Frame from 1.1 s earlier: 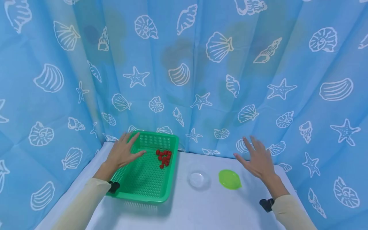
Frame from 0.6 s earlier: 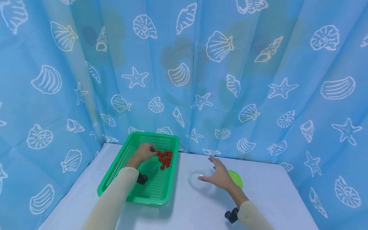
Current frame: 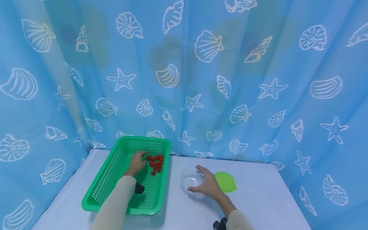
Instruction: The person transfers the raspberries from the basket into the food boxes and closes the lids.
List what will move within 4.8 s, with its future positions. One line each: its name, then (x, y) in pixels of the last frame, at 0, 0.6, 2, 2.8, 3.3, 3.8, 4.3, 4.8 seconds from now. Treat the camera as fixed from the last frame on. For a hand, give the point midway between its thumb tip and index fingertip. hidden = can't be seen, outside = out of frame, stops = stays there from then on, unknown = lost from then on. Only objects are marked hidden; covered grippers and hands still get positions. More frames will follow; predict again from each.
red raspberry: (149, 157) (149, 158) (158, 142) (183, 161) (195, 173) (196, 178) (195, 182) (195, 182)
left hand: (151, 155) (153, 156) (163, 142) (188, 161) (198, 171) (198, 175) (195, 157) (164, 144)

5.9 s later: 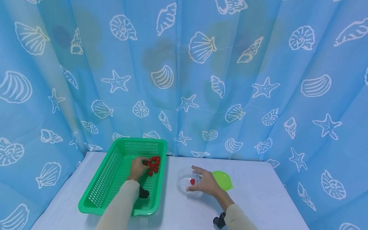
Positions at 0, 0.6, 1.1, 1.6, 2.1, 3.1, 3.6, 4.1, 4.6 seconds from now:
red raspberry: (149, 164) (157, 148) (178, 150) (189, 167) (188, 172) (186, 182) stops
red raspberry: hidden hidden hidden hidden hidden hidden (153, 167) (156, 160) (173, 148)
left hand: (154, 162) (163, 146) (182, 150) (194, 167) (192, 180) (159, 157) (157, 167) (161, 158) (178, 148)

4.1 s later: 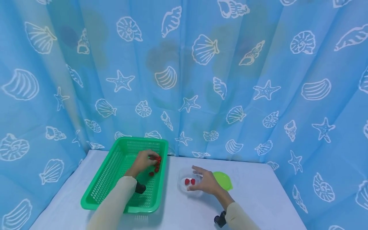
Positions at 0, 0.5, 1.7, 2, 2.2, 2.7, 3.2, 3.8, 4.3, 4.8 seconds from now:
red raspberry: (158, 160) (175, 148) (191, 177) hidden hidden hidden hidden hidden hidden hidden
red raspberry: hidden hidden hidden hidden hidden hidden hidden (153, 162) (161, 148) (179, 155)
left hand: (163, 157) (180, 147) (196, 181) (194, 169) (186, 153) (159, 150) (159, 161) (159, 162) (167, 147) (183, 155)

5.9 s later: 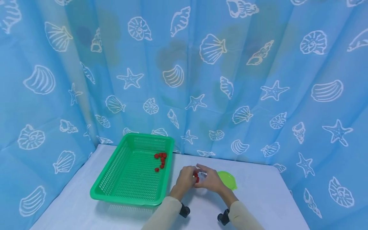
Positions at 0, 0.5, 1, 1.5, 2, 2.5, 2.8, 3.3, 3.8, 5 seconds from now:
red raspberry: (195, 175) (193, 182) (193, 182) (193, 182) (193, 182) hidden hidden hidden hidden hidden
red raspberry: (157, 169) (157, 169) (157, 169) (156, 169) (160, 164) (167, 153) (176, 151) (196, 160) (202, 175) hidden
left hand: (200, 173) (191, 147) (163, 155) (162, 167) (163, 160) (172, 151) (181, 150) (201, 160) (205, 172) (169, 139)
right hand: (197, 171) (196, 172) (196, 172) (196, 172) (196, 172) (197, 172) (199, 171) (204, 172) stops

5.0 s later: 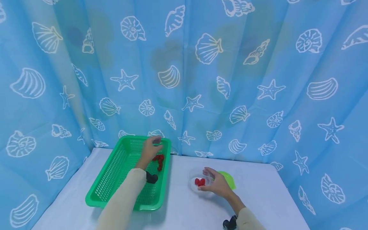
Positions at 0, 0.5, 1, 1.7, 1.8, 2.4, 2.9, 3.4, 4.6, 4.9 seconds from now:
red raspberry: (154, 158) (154, 158) (154, 157) (153, 153) (155, 150) (176, 142) (190, 156) (199, 164) (200, 177) (193, 183)
left hand: (166, 141) (159, 154) (160, 157) (160, 152) (162, 149) (181, 140) (194, 154) (203, 162) (205, 174) (203, 159)

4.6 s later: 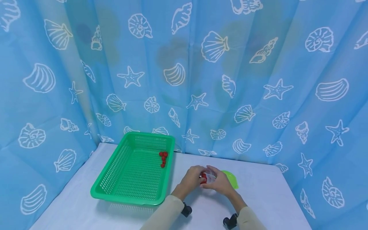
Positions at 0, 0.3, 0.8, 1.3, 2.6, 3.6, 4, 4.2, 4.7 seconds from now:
red raspberry: (203, 175) (196, 180) stops
red raspberry: (161, 154) (161, 154) hidden hidden (165, 155) (171, 142) (183, 142) (192, 149) (202, 164)
left hand: (208, 173) (206, 157) (178, 137) (166, 154) (169, 153) (175, 139) (187, 140) (195, 146) (205, 160)

